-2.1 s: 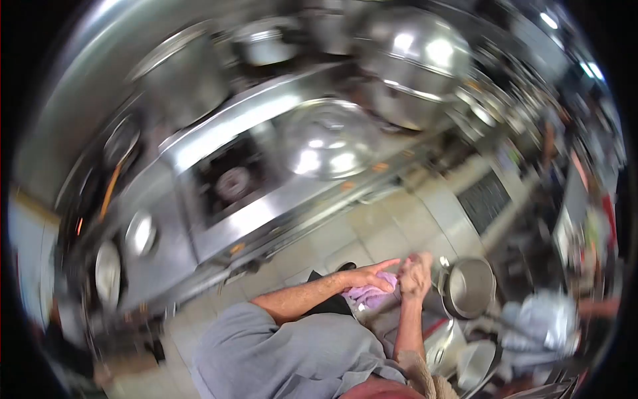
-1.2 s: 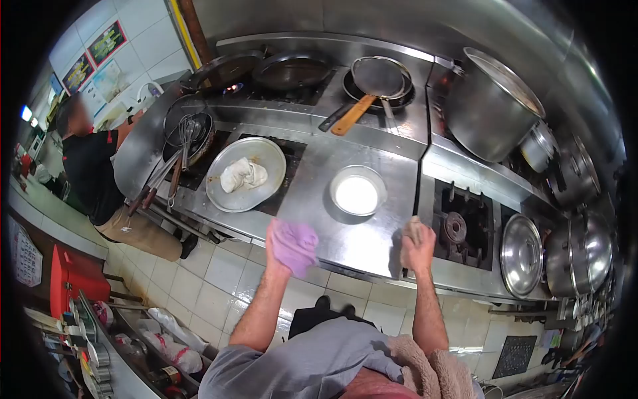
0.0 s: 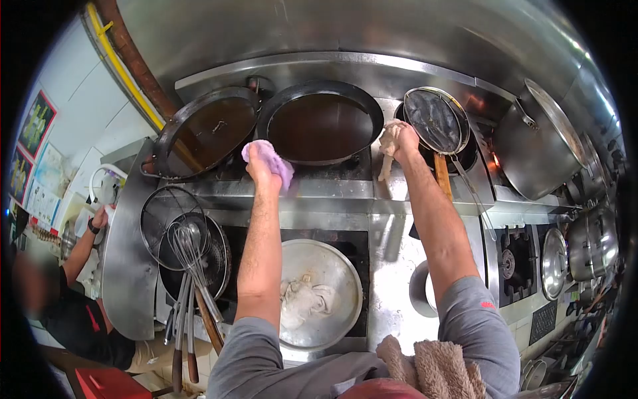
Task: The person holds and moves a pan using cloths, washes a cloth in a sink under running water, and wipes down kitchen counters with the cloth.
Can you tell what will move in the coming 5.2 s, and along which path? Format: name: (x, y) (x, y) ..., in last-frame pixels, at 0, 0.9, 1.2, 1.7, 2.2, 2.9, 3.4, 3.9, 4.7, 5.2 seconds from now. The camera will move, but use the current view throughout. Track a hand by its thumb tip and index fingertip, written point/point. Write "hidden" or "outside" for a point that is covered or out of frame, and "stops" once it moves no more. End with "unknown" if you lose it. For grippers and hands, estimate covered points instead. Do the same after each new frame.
large black wok: (320, 124) (320, 124) (324, 121) (388, 172) (503, 353) outside outside outside outside outside
purple cloth: (269, 162) (272, 156) (269, 156) (290, 201) (427, 369) outside outside outside (546, 395) (547, 396)
beige cloth: (390, 145) (382, 135) (395, 132) (473, 220) (517, 390) outside outside outside outside outside
left hand: (252, 143)/(260, 144) (278, 140)/(273, 138) (275, 137)/(270, 135) (307, 179)/(303, 166) (459, 361)/(460, 345) outside outside outside outside/(547, 397) outside/(547, 398)
right hand: (398, 125)/(391, 120) (375, 112)/(370, 115) (387, 111)/(385, 113) (476, 190)/(478, 195) (532, 379)/(531, 382) outside outside outside outside outside

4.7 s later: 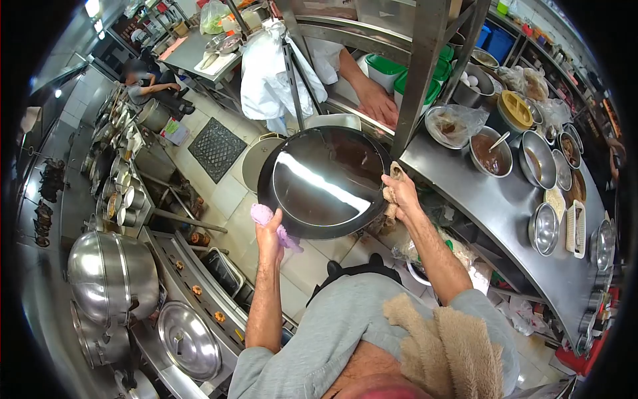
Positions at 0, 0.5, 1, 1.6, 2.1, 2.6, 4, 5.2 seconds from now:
large black wok: (324, 183) (323, 178) (321, 177) (323, 176) (323, 176) (322, 175) (322, 168) (324, 156)
purple cloth: (274, 223) (272, 217) (270, 214) (269, 212) (268, 211) (268, 209) (262, 201) (260, 187)
beige cloth: (392, 191) (391, 189) (390, 189) (391, 187) (390, 188) (389, 188) (386, 186) (386, 176)
left hand: (279, 211)/(274, 201) (278, 204)/(272, 196) (276, 201)/(271, 192) (274, 197)/(271, 193) (271, 195)/(270, 191) (271, 193)/(268, 189) (267, 182)/(267, 180) (265, 165)/(266, 169)
right hand: (383, 176)/(386, 170) (383, 174)/(386, 170) (383, 172)/(386, 170) (383, 171)/(387, 170) (382, 169)/(386, 163) (381, 167)/(393, 153) (379, 165)/(386, 150) (380, 154)/(386, 142)

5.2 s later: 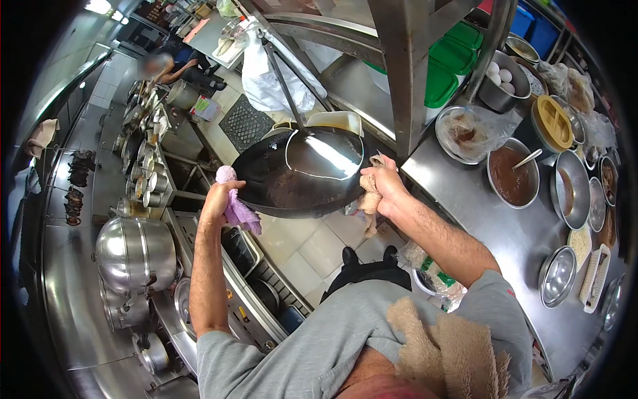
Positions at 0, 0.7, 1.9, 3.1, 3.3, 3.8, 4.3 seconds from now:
large black wok: (299, 173) (302, 164) (301, 152) (386, 360) outside outside outside
purple cloth: (236, 203) (229, 195) (220, 167) (296, 346) (366, 380) outside outside
beige cloth: (370, 196) (368, 188) (365, 182) (407, 374) outside outside outside
left hand: (240, 182)/(244, 184) (233, 172)/(236, 176) (233, 143)/(230, 149) (319, 351)/(334, 333) (401, 389)/(411, 369) outside outside
right hand: (362, 172)/(378, 153) (363, 167)/(374, 151) (361, 157)/(358, 156) (407, 378)/(442, 365) outside outside outside

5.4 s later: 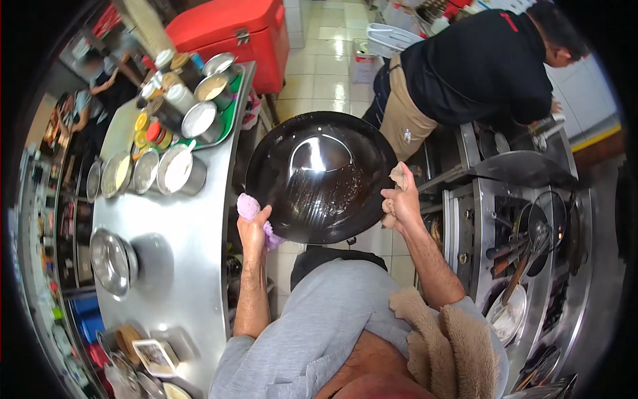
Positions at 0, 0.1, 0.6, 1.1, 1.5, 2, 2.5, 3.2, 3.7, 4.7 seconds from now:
large black wok: (321, 178) (317, 187) (272, 352) outside outside outside outside outside outside outside
purple cloth: (256, 216) (254, 232) outside outside outside outside outside outside outside outside
beige cloth: (394, 196) (393, 198) (339, 321) outside outside outside outside outside outside outside
left hand: (268, 210)/(263, 201) (266, 225)/(260, 216) (280, 397)/(276, 394) outside outside outside outside outside outside outside
right hand: (386, 195)/(399, 164) (386, 197)/(397, 163) (325, 327)/(301, 297) outside outside outside outside outside outside outside

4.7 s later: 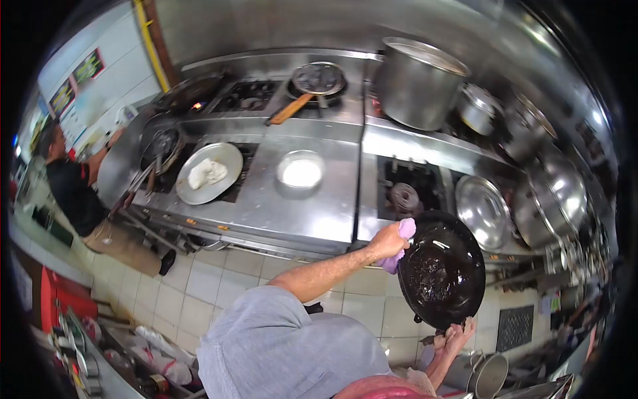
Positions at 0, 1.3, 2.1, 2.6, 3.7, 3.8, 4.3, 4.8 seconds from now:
large black wok: (442, 270) (408, 192) stops
purple cloth: (398, 244) (265, 214) hidden hidden (244, 204) (247, 197) (250, 174) (150, 98)
beige cloth: (446, 336) hidden hidden hidden hidden hidden (298, 194) (298, 194)
left hand: (407, 246)/(405, 230) (252, 208)/(262, 201) outside outside (170, 331)/(172, 333) (170, 321)/(172, 323) (130, 307)/(132, 309) (88, 253)/(90, 253)
right hand: (454, 326)/(471, 317) (267, 215)/(273, 204) (191, 226)/(184, 210) (182, 323)/(174, 320) (249, 205)/(246, 189) (251, 197)/(250, 186) (256, 153)/(265, 148) (146, 79)/(147, 72)

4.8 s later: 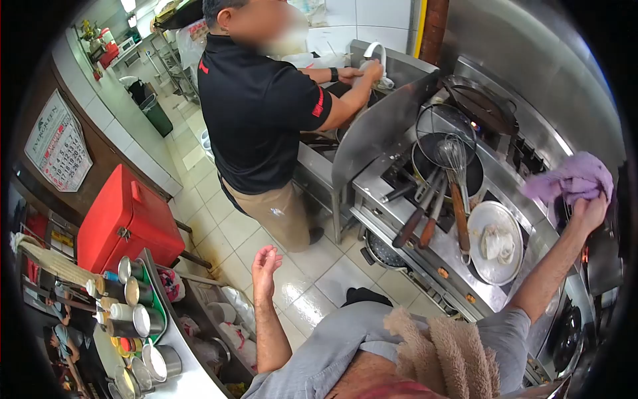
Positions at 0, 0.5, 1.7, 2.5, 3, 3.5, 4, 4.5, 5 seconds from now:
purple cloth: (572, 181) (296, 122) (214, 96) (304, 72) (309, 88) (315, 103) (310, 106) stops
translucent white plastic pitcher: hidden hidden (232, 55) (292, 62) (298, 62) (295, 67) stops
left hand: (269, 253)/(269, 248) (204, 207)/(210, 199) (195, 110)/(201, 103) (292, 53)/(296, 50) (295, 53)/(299, 55) (301, 57)/(305, 60) (300, 60)/(305, 62) stops
right hand: (600, 185)/(599, 171) (311, 92)/(301, 89) (214, 94)/(223, 85) (311, 61)/(317, 62) (316, 80)/(320, 82) (321, 94)/(323, 95) (313, 98)/(315, 101) (317, 102)/(317, 101) (316, 101)/(321, 102)

